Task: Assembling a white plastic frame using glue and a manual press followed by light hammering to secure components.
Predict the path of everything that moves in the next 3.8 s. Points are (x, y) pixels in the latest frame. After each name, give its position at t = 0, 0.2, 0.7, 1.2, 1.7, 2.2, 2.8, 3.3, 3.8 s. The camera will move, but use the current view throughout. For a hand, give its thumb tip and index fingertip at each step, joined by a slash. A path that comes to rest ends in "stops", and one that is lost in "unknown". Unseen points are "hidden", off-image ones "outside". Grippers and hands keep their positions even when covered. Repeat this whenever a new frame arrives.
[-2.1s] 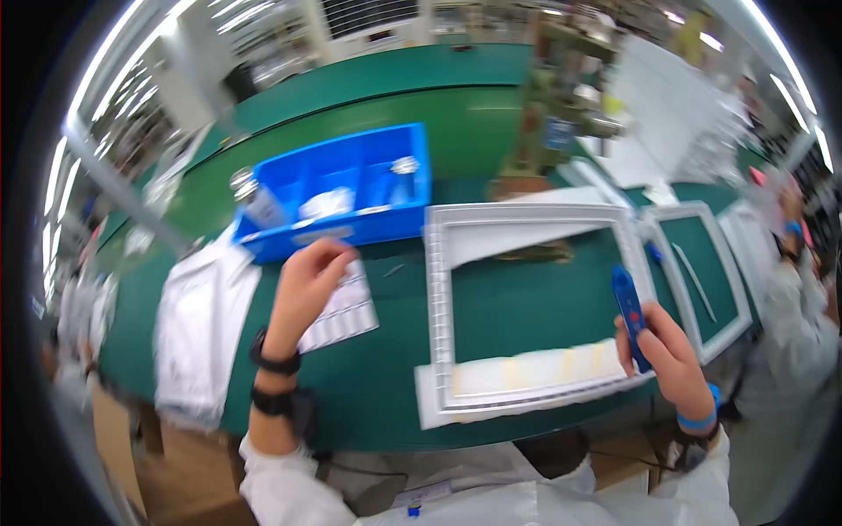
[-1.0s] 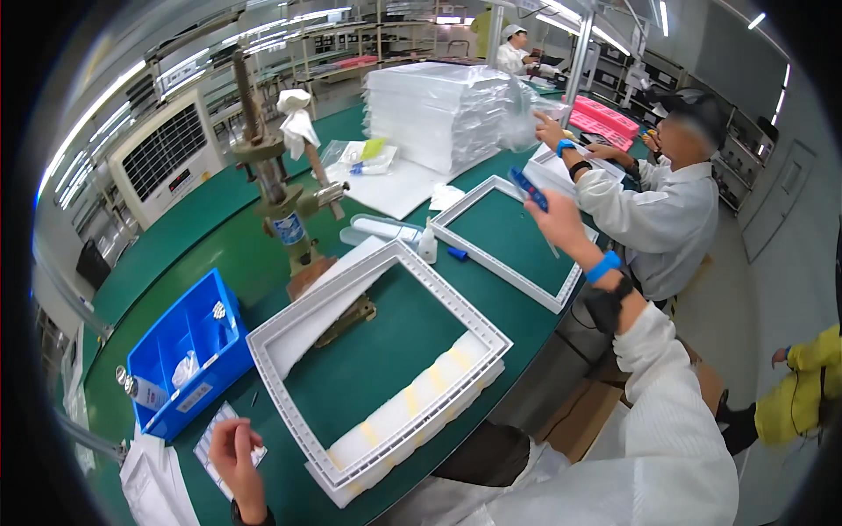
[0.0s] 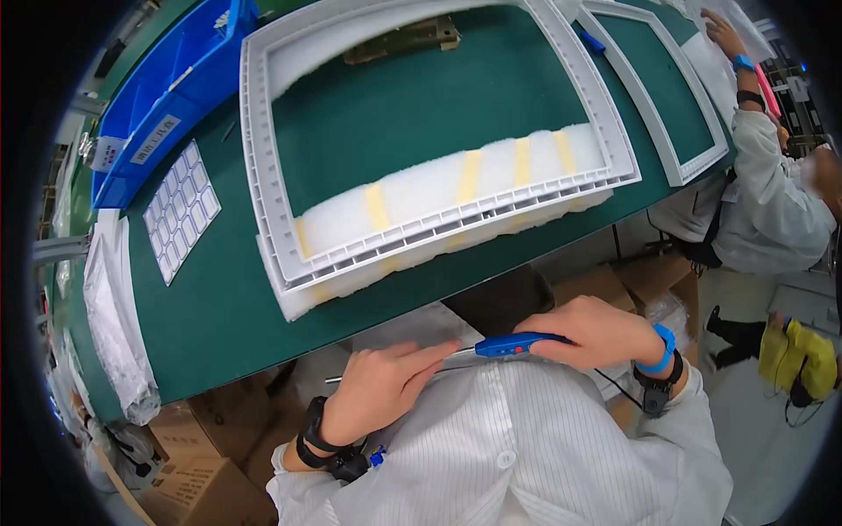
blue utility knife: (518, 345) (521, 346) (528, 328) (485, 328) (414, 379) (417, 377) (415, 373) (418, 389) (440, 412)
thin silver rod of stacked magnets: (401, 364) (405, 364) (418, 355) (423, 356) (365, 406) hidden hidden hidden (461, 355)
left hand: (437, 367)/(457, 345) (443, 368)/(460, 345) (445, 365)/(457, 349) (435, 363)/(433, 338) (393, 396)/(394, 380) (407, 394)/(400, 379) (407, 390)/(399, 375) (420, 392)/(403, 383) (433, 410)/(417, 404)
right hand: (537, 351)/(525, 339) (529, 356)/(531, 346) (529, 345)/(528, 330) (456, 361)/(449, 342) (424, 381)/(412, 370) (428, 380)/(427, 368) (425, 378)/(427, 365) (429, 384)/(424, 374) (446, 397)/(437, 391)

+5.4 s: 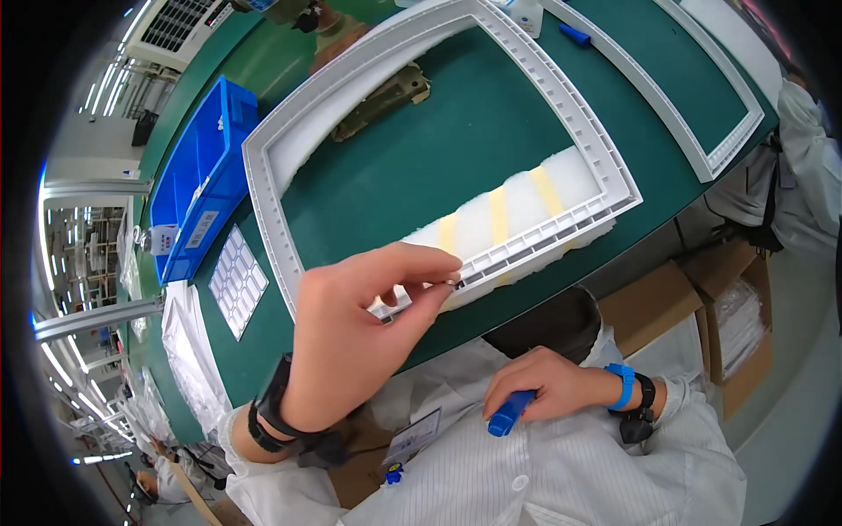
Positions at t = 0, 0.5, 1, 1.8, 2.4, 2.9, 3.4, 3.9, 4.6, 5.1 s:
blue utility knife: (510, 412) (511, 412) (509, 401) (512, 403) (512, 396) (518, 377) (475, 373) (458, 388) (485, 435) (508, 416)
thin silver rod of stacked magnets: hidden hidden hidden hidden hidden (493, 390) (456, 398) hidden hidden hidden
left hand: (437, 295)/(444, 275) (446, 295)/(455, 287) (445, 301)/(451, 288) (452, 299)/(457, 287) (443, 312)/(452, 290) (445, 311)/(453, 290) (445, 398)/(452, 388) (439, 410)/(443, 396) (470, 451)/(461, 445) (416, 446)/(416, 443)
right hand: (510, 420)/(492, 407) (510, 420)/(493, 408) (503, 414)/(491, 402) (503, 416)/(492, 403) (504, 412)/(491, 397) (498, 402)/(492, 382) (462, 401)/(474, 380) (454, 406)/(461, 389) (487, 432)/(474, 427) (504, 438)/(487, 430)

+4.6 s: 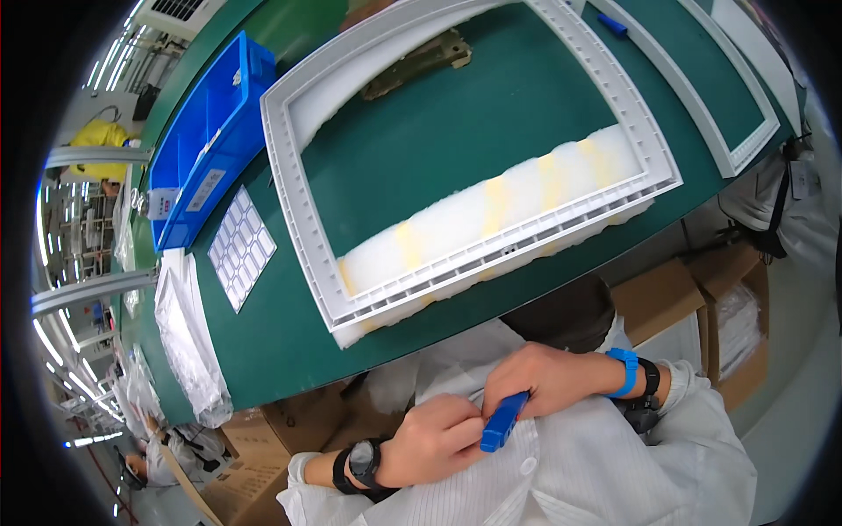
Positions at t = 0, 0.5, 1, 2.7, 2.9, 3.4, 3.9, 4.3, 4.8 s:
blue utility knife: (504, 419) (527, 399) (541, 374) (571, 313) (543, 315) (521, 349) (537, 360) (541, 365) (529, 354)
thin silver rod of stacked magnets: hidden hidden hidden (522, 341) (504, 347) hidden hidden hidden hidden
left hand: (486, 437)/(479, 430) (443, 430)/(446, 426) (574, 31)/(581, 26) (469, 356)/(492, 333) (469, 369)/(493, 347) (482, 396)/(488, 384) (499, 408)/(519, 393) (510, 420)/(515, 402) (504, 411)/(506, 396)
right hand: (506, 416)/(492, 410) (523, 422)/(506, 414) (529, 400)/(518, 392) (523, 352)/(519, 337) (510, 358)/(506, 341) (499, 390)/(499, 373) (519, 393)/(527, 376) (521, 400)/(526, 383) (518, 393)/(520, 382)

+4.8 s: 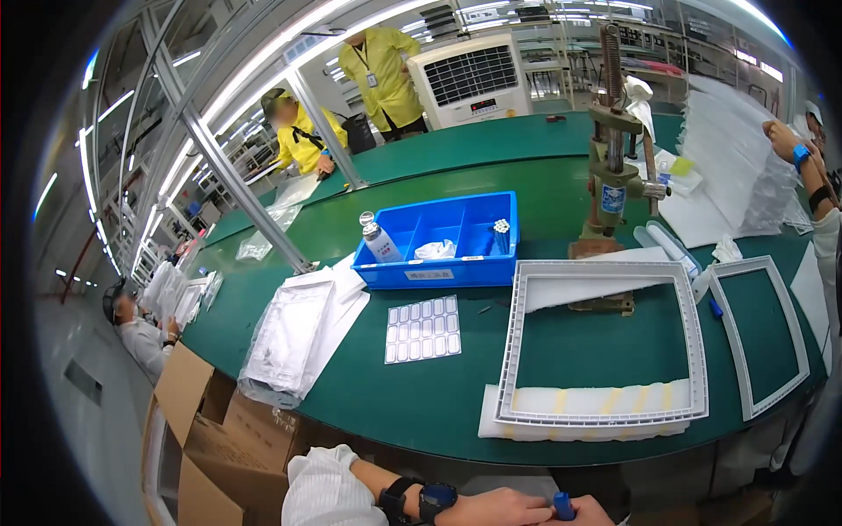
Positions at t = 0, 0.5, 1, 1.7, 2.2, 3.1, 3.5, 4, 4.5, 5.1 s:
blue utility knife: (563, 506) (554, 513) hidden hidden outside (566, 523) (566, 522) (581, 512) (575, 497) (556, 495)
left hand: outside/(539, 521) outside outside outside (547, 385)/(553, 379) (595, 263)/(595, 259) (591, 272)/(595, 267) (591, 278)/(593, 273) (537, 522)/(539, 511) (529, 518)/(531, 508)
right hand: outside/(544, 524) outside outside outside outside outside outside outside (545, 515)/(545, 514) (534, 516)/(534, 513)

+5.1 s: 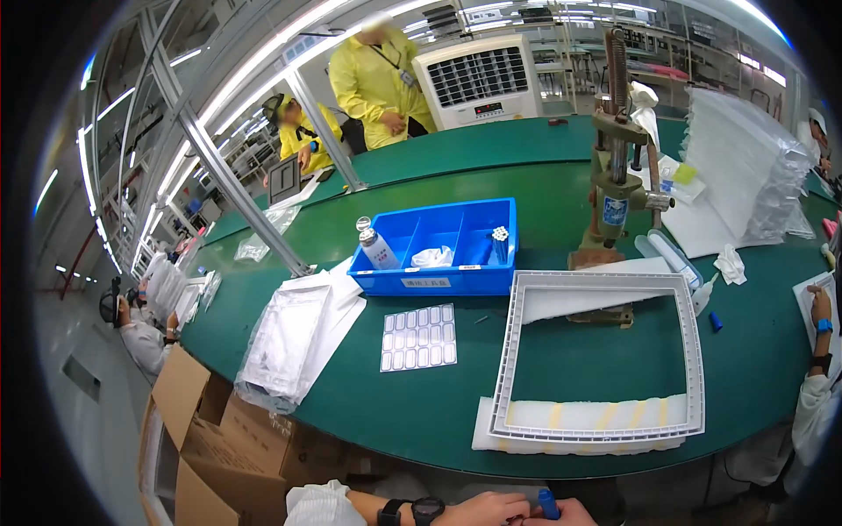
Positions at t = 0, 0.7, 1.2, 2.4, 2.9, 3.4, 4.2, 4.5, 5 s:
blue utility knife: (549, 504) (536, 521) hidden hidden hidden hidden hidden outside outside
left hand: outside/(523, 517) outside outside outside outside outside outside (474, 512)/(483, 507) (496, 334)/(499, 330)
right hand: (526, 524)/(527, 521) outside outside outside outside outside outside outside outside

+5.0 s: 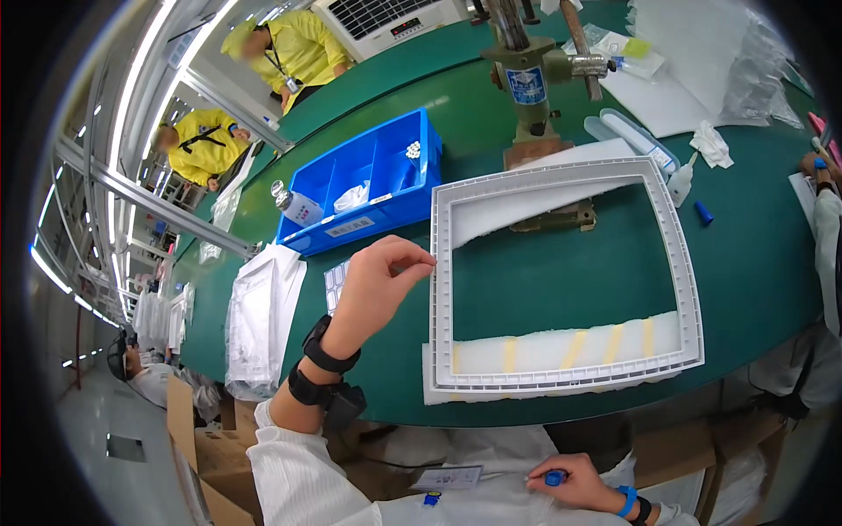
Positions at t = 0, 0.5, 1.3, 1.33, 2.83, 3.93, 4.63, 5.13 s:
blue utility knife: (555, 477) (553, 470) (715, 432) (742, 425) (528, 294) (489, 318) (495, 324) (464, 336)
thin silver rod of stacked magnets: hidden hidden (653, 446) (668, 446) hidden (466, 316) (472, 321) (450, 318)
left hand: (427, 269)/(430, 262) (429, 281)/(427, 276) (436, 279)/(439, 257) (436, 276)/(440, 254) (440, 285)/(444, 275) (473, 334)/(461, 311) (469, 328)/(465, 319) (436, 320)/(435, 307)
right hand: (529, 486)/(530, 477) (529, 480)/(528, 472) (659, 447)/(655, 443) (685, 440)/(681, 429) (536, 298)/(537, 282) (496, 317)/(470, 310) (500, 323)/(474, 317) (486, 326)/(462, 316)

